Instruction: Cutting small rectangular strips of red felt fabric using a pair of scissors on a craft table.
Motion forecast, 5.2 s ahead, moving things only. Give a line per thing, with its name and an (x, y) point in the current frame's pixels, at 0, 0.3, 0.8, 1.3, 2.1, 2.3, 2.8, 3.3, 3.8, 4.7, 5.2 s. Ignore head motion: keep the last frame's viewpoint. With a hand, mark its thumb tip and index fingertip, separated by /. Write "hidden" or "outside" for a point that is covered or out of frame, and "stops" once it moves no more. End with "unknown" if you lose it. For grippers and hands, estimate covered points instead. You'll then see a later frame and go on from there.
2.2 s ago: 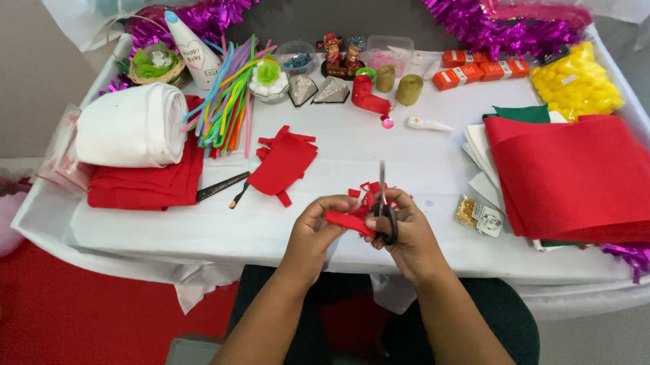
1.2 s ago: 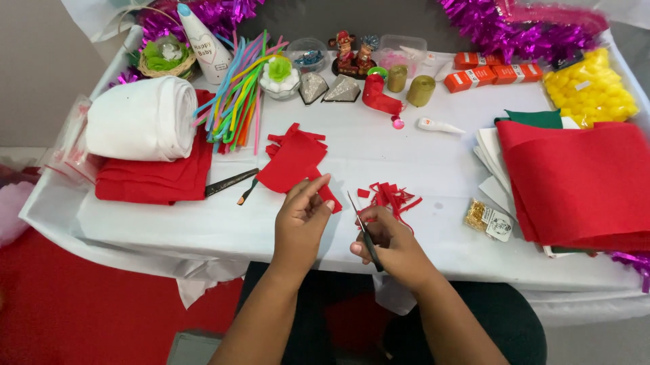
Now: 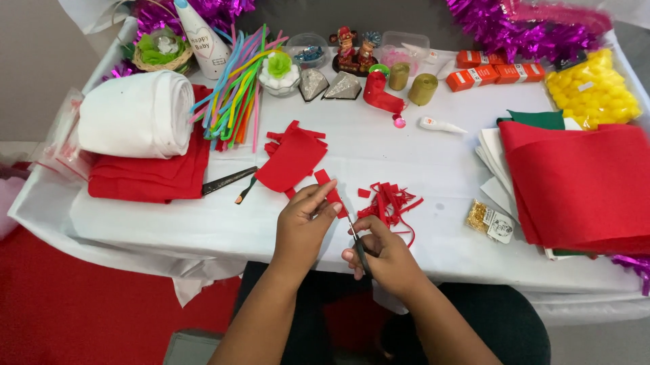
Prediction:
black-handled scissors: (356, 238) (355, 236) (359, 237) (360, 241) (371, 234) (384, 221) (378, 219) (383, 217) (410, 210) (414, 209) (418, 209)
narrow red felt strip: (332, 194) (331, 193) (332, 193) (337, 196) (340, 197) (345, 205) (343, 207) (364, 214) (368, 220) (363, 214) (364, 213)
left hand: (336, 207)/(331, 181) (337, 206)/(331, 179) (335, 205)/(329, 178) (339, 209)/(334, 179) (341, 210)/(335, 178) (344, 208)/(342, 179) (342, 206)/(346, 190) (371, 223)/(367, 199) (363, 225)/(364, 191) (361, 214)/(359, 207) (361, 213)/(360, 205)
right hand: (344, 255)/(350, 235) (343, 256)/(350, 235) (346, 256)/(353, 235) (347, 258)/(355, 237) (355, 238)/(365, 223) (377, 217)/(377, 217) (359, 232)/(372, 211) (379, 215)/(378, 215) (385, 223)/(407, 202) (387, 220)/(411, 201) (388, 220)/(414, 202)

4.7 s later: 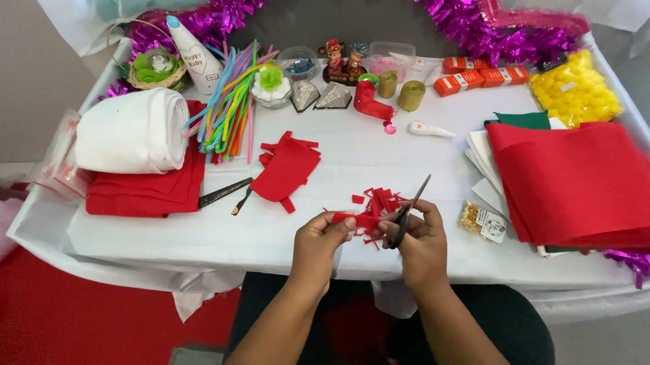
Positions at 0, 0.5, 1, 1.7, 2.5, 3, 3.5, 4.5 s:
black-handled scissors: (406, 213) (410, 213) (406, 212) (401, 214) (379, 227) (375, 245) (364, 252) (360, 250)
narrow red felt strip: (356, 220) (358, 219) (359, 218) (355, 229) (337, 215) (331, 205) (328, 203) (336, 204)
left hand: (354, 220)/(352, 213) (354, 219)/(353, 212) (341, 213)/(350, 211) (341, 213)/(340, 201) (336, 221)/(338, 200) (331, 218)/(327, 190) (333, 216)/(324, 188) (342, 225)/(334, 186)
right hand: (380, 225)/(403, 205) (381, 225)/(405, 206) (380, 225)/(401, 205) (377, 231)/(393, 210) (365, 246)/(377, 213) (374, 258)/(369, 233) (356, 263)/(361, 240) (356, 264)/(357, 244)

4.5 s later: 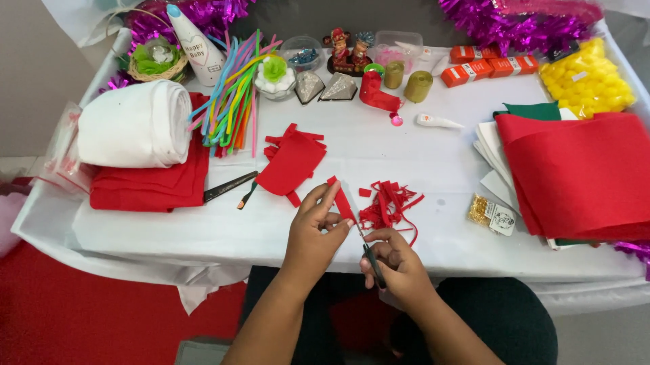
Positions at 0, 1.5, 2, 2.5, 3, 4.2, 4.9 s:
black-handled scissors: (367, 247) (371, 241) (373, 244) (386, 231) (414, 214) (405, 219) (400, 219)
narrow red felt strip: (342, 201) (349, 205) (360, 212) (356, 210) (334, 209) (277, 147) hidden
left hand: (349, 223)/(339, 182) (356, 228)/(349, 188) (363, 235)/(360, 192) (359, 227)/(357, 191) (333, 212)/(327, 186) (267, 158)/(280, 141) (271, 160)/(281, 141)
right hand: (362, 261)/(363, 241) (373, 258)/(371, 235) (368, 252)/(370, 234) (378, 240)/(387, 226) (412, 220)/(417, 213) (399, 225)/(404, 216) (393, 229)/(401, 218)

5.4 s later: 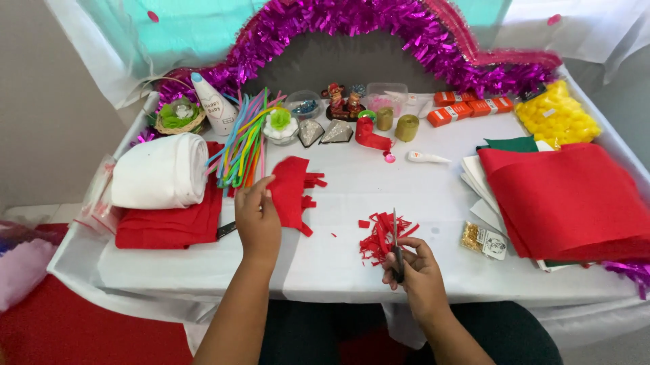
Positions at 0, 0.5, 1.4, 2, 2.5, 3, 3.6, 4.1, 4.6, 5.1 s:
black-handled scissors: (396, 248) (393, 252) (426, 237) (413, 241) (384, 260) (421, 241) (402, 250) (421, 240) (435, 237) (399, 284)
rectangular red felt piece: (288, 192) (315, 222) (366, 244) (358, 241) (328, 226) (366, 273) (349, 293) (367, 254) (385, 239) (399, 247)
left hand: (265, 195)/(271, 177) (297, 230)/(305, 209) (359, 254)/(356, 229) (357, 255)/(343, 227) (328, 235)/(321, 216) (353, 274)/(381, 254) (334, 285)/(367, 273) (316, 252)/(340, 220) (368, 263)/(349, 221) (393, 270)/(381, 232)
right hand: (390, 255)/(396, 246) (382, 265)/(394, 240) (402, 253)/(424, 230) (393, 256)/(411, 239) (373, 273)/(379, 246) (400, 255)/(417, 232) (389, 263)/(395, 237) (399, 250)/(416, 233) (414, 244)/(435, 230) (394, 289)/(398, 267)

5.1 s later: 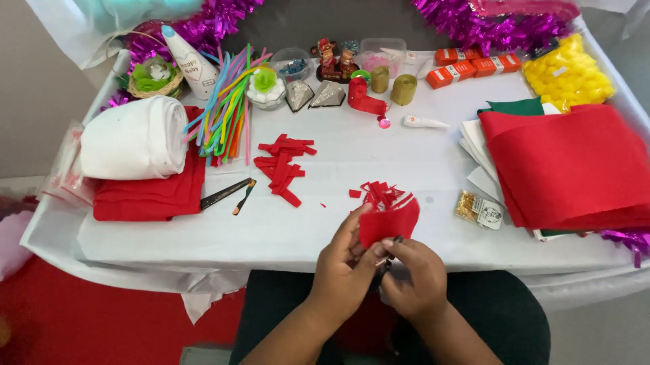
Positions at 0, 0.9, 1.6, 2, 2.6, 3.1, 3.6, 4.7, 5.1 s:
black-handled scissors: (389, 260) (390, 243) (390, 241) (397, 238) (418, 222) (422, 219) (416, 215) (365, 244) (365, 242)
rectangular red felt piece: (388, 224) (343, 220) (330, 210) (337, 214) (369, 222) (384, 213) (335, 217) (314, 190) (314, 193)
left hand: (382, 247)/(371, 206) (346, 242)/(348, 221) (327, 239)/(335, 208) (334, 250)/(336, 196) (350, 244)/(354, 224) (384, 251)/(385, 220) (357, 233)/(360, 210) (351, 202)/(330, 176) (353, 207)/(331, 179)
right hand: (384, 264)/(388, 243) (376, 258)/(374, 232) (385, 255)/(380, 233) (375, 243)/(396, 216) (390, 236)/(414, 218) (394, 232)/(417, 214) (389, 224)/(410, 210) (352, 254)/(364, 236) (354, 252)/(364, 235)

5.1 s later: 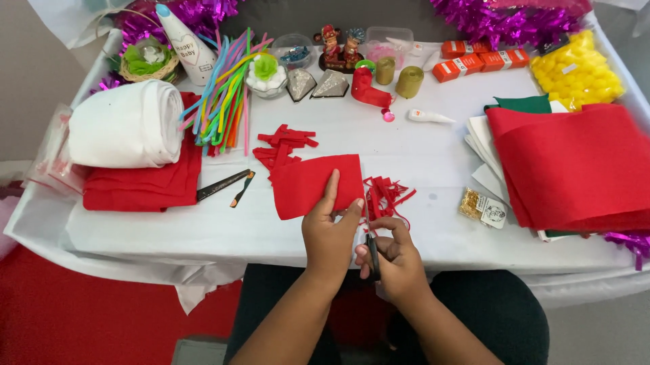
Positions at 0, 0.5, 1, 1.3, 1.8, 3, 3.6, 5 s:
left hand: (359, 201)/(336, 172) (359, 202)/(336, 171) (357, 201)/(334, 171) (363, 207)/(343, 174) (369, 211)/(349, 177) (353, 205)/(341, 175) (355, 205)/(341, 175) (354, 206)/(333, 177)
right hand: (358, 247)/(368, 230) (358, 246)/(368, 230) (366, 241)/(376, 229) (366, 243)/(374, 229) (370, 239)/(377, 226) (359, 248)/(366, 233) stops

